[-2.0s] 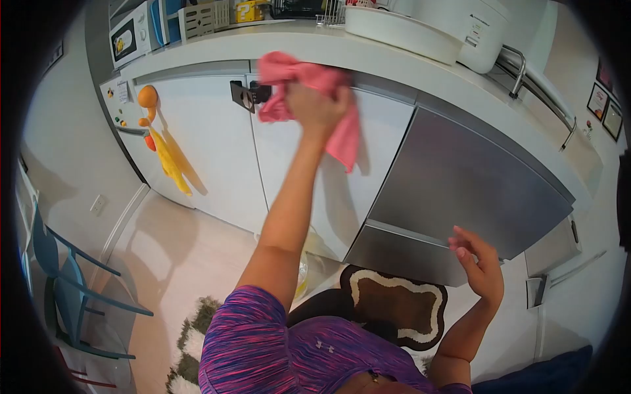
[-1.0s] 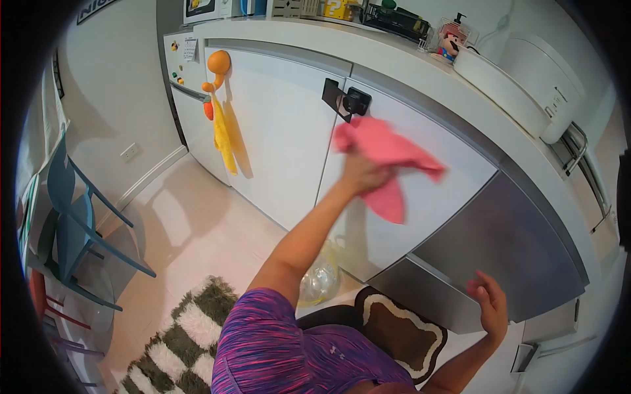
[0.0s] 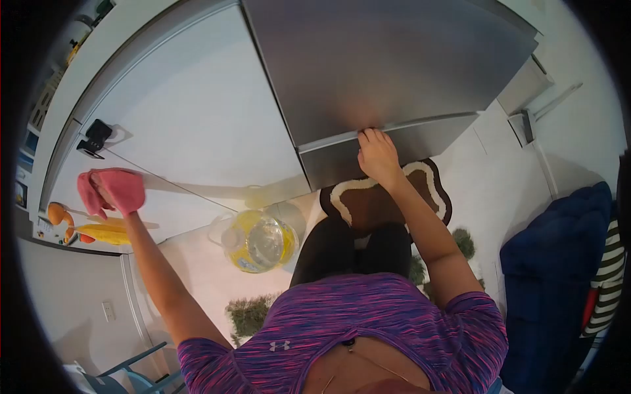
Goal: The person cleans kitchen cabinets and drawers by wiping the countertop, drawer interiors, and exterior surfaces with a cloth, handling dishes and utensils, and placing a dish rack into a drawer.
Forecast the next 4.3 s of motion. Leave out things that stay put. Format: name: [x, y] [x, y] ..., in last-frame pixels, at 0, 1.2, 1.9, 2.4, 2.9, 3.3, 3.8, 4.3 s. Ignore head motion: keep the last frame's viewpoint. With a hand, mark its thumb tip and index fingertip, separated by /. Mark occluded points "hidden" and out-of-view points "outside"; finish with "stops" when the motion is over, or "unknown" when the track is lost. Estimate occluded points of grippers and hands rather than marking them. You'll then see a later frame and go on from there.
pink cloth: [111, 190] [158, 138] [468, 187] [476, 150] stops
shallow gray-fronted drawer: [385, 150] [389, 174] stops
pink checkered bowl: hidden [347, 146] [347, 146] [346, 150] [406, 132] [402, 135] [385, 142] [386, 143]
cream bowl with plaid sides: hidden [396, 140] [396, 140] [396, 140] [396, 140] [395, 145] [395, 151] [402, 152]
left hand: [113, 172]/[106, 165] [163, 119]/[162, 112] [363, 155]/[363, 165] [345, 137]/[341, 142] [408, 113]/[408, 115] [407, 116]/[402, 121] [380, 139]/[376, 139] [386, 148]/[387, 148]
right hand: [363, 145]/[363, 136] [395, 199]/[392, 185] [474, 183]/[475, 172] [469, 146]/[471, 139] stops

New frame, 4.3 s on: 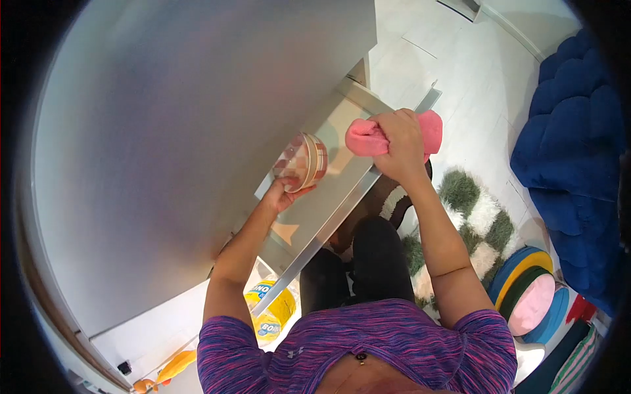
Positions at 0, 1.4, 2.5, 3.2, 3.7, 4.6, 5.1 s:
pink cloth: [389, 136] [348, 241] [176, 208] hidden hidden hidden hidden
tall gray-fronted drawer: [187, 138] [187, 138] [235, 169] [244, 191] [326, 271] [338, 281] [338, 281]
pink checkered bowl: [296, 163] [260, 255] hidden hidden hidden [585, 182] [508, 144]
cream bowl with plaid sides: [317, 161] [293, 227] outside hidden hidden hidden hidden
left hand: [295, 177]/[301, 167] [272, 255]/[276, 241] unknown
right hand: [374, 134]/[375, 123] [332, 237]/[325, 223] [89, 195]/[94, 169] outside/[66, 319] unknown

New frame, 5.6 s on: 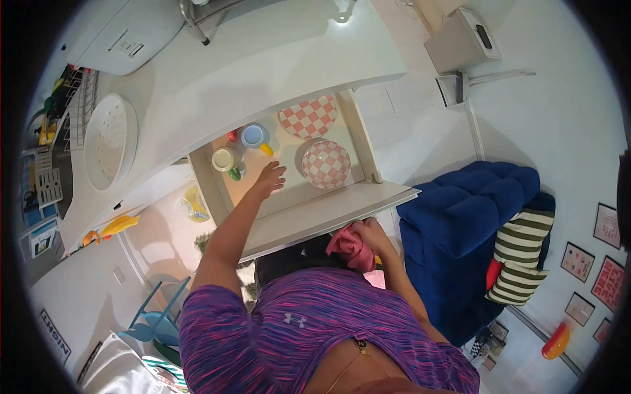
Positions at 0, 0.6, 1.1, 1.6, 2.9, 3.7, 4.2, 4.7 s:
pink cloth: [351, 247] [345, 228] [327, 170] [309, 126] [304, 138] [292, 163] [313, 119] [273, 150]
tall gray-fronted drawer: [291, 177] [282, 174] [269, 139] [260, 121] [268, 88] stops
white perforated steamer basket: [109, 141] [109, 141] [109, 141] [109, 141] [221, 206] [224, 199] stops
left hand: [285, 166]/[278, 161] [189, 220]/[181, 207] [145, 248]/[129, 238] [119, 186]/[104, 178] [224, 219]/[229, 216] [230, 208]/[231, 209] stops
right hand: [352, 226]/[350, 225] [348, 200]/[342, 203] [327, 140]/[319, 144] [307, 97]/[303, 96] [297, 142]/[301, 127] [299, 166]/[289, 158] [298, 123]/[299, 112] [275, 152]/[272, 150]

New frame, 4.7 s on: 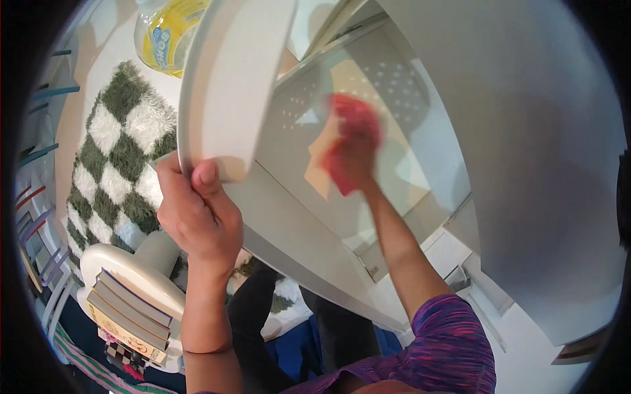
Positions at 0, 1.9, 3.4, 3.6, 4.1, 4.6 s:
pink cloth: [350, 141] [366, 106] [378, 296] [381, 296] [424, 358] hidden
white perforated steamer basket: [237, 84] [263, 109] [381, 129] [385, 126] [447, 160] [447, 160]
left hand: [196, 156]/[200, 166] [202, 158]/[203, 163] [344, 138]/[349, 136] [368, 149]/[367, 145] [365, 254]/[359, 228] unknown
right hand: [349, 145]/[349, 137] [355, 97]/[364, 82] [384, 310]/[388, 290] [384, 311]/[387, 291] [420, 333]/[417, 313] unknown

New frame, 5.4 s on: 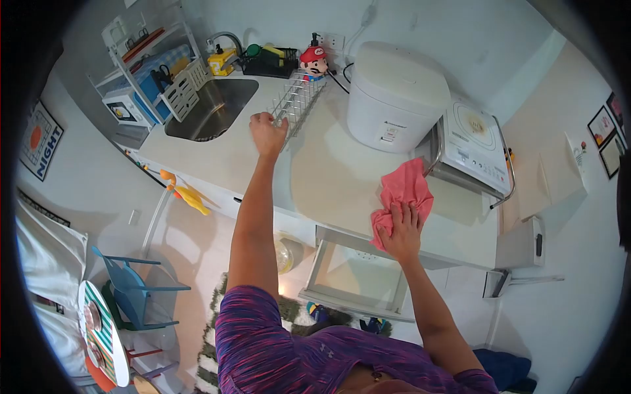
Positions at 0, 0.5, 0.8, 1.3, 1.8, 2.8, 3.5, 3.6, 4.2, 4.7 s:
pink cloth: [402, 200] [404, 198] [404, 196] [404, 197] [402, 204] [403, 213] stops
wire dish rack: [296, 101] [301, 101] [298, 101] [294, 99] [281, 141] [269, 187] [278, 204] [287, 217] [346, 315] [362, 286]
left hand: [285, 118]/[272, 115] [291, 103]/[278, 99] [286, 117]/[258, 104] [297, 128]/[257, 110] [281, 182]/[232, 166] [228, 216]/[236, 206] [242, 237]/[246, 232] [244, 247]/[249, 242] [301, 306]/[309, 307] [336, 264]/[342, 273]
right hand: [381, 224]/[396, 203] [382, 224]/[396, 204] [382, 225]/[397, 203] [383, 224]/[396, 203] [375, 208]/[389, 189] [246, 181]/[247, 175] [334, 152]/[338, 151] [341, 158]/[339, 160] [398, 301]/[385, 297] [398, 283]/[392, 286]

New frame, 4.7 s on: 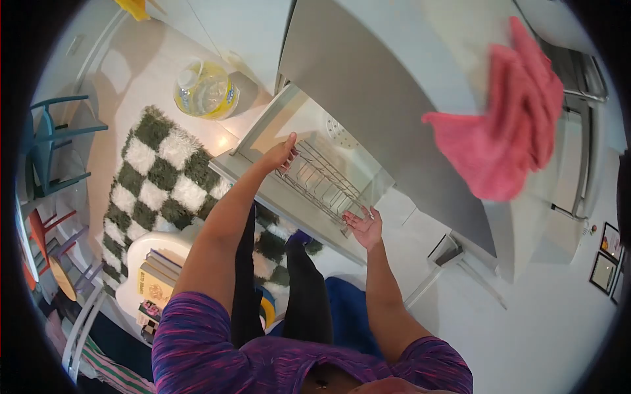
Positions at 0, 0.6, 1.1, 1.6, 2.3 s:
shallow gray-fronted drawer: [306, 172] [306, 172] [306, 172] [304, 172] [336, 148]
wire dish rack: [318, 184] [321, 171] stops
left hand: [293, 131]/[295, 149] [294, 127]/[292, 134] [291, 128]/[282, 125] [273, 210]/[270, 202] [323, 168]/[315, 147]
right hand: [371, 205]/[359, 203] [354, 184]/[345, 185] [336, 194]/[343, 190] [336, 255]/[336, 248] [361, 264]/[363, 253]

